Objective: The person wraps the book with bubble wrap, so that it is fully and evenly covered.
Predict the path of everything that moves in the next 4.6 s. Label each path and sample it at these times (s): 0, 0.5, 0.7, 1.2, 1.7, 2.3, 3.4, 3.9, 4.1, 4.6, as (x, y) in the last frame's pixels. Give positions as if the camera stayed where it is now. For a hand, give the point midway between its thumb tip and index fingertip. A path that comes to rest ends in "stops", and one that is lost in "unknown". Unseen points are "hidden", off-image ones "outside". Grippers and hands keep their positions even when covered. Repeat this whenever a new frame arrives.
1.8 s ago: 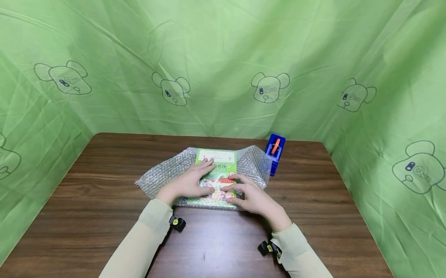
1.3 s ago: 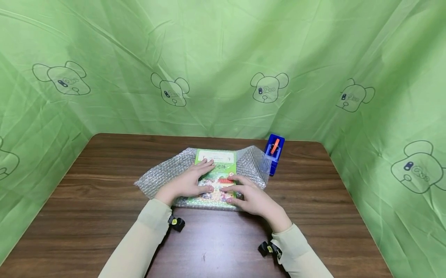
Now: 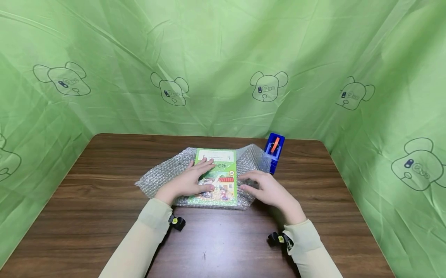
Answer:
right hand: (239, 184) (254, 180) (261, 180) (267, 181) (262, 183) (257, 176) (252, 167) (247, 166) (244, 166) (239, 168)

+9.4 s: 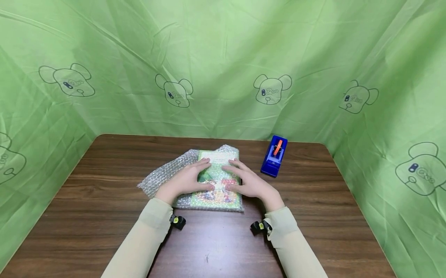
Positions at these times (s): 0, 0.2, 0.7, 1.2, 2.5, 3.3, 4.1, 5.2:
left hand: (211, 176) (211, 176) (211, 175) (210, 175) (166, 159) (153, 165) (156, 175) (175, 163)

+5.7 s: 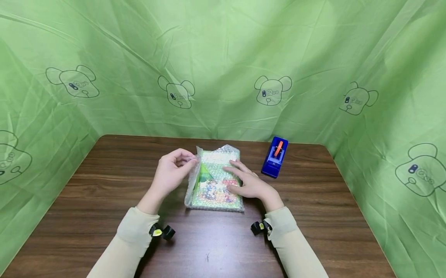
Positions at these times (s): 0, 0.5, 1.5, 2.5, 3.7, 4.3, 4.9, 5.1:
left hand: (194, 161) (214, 168) (225, 179) (217, 181) unknown

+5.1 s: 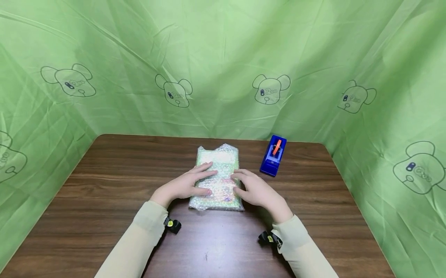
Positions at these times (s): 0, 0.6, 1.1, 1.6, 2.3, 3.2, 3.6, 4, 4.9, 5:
right hand: (232, 182) (252, 166) (274, 154) (280, 154) (274, 161) (274, 161) (275, 160) (276, 157) (272, 166) (273, 168)

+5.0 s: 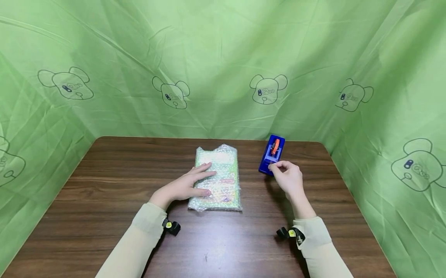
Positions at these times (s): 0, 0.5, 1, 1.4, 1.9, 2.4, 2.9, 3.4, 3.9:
piece of clear tape: (270, 162) (271, 163) (271, 163) (271, 164) (271, 165) (272, 165) (272, 169) (268, 172) (269, 172)

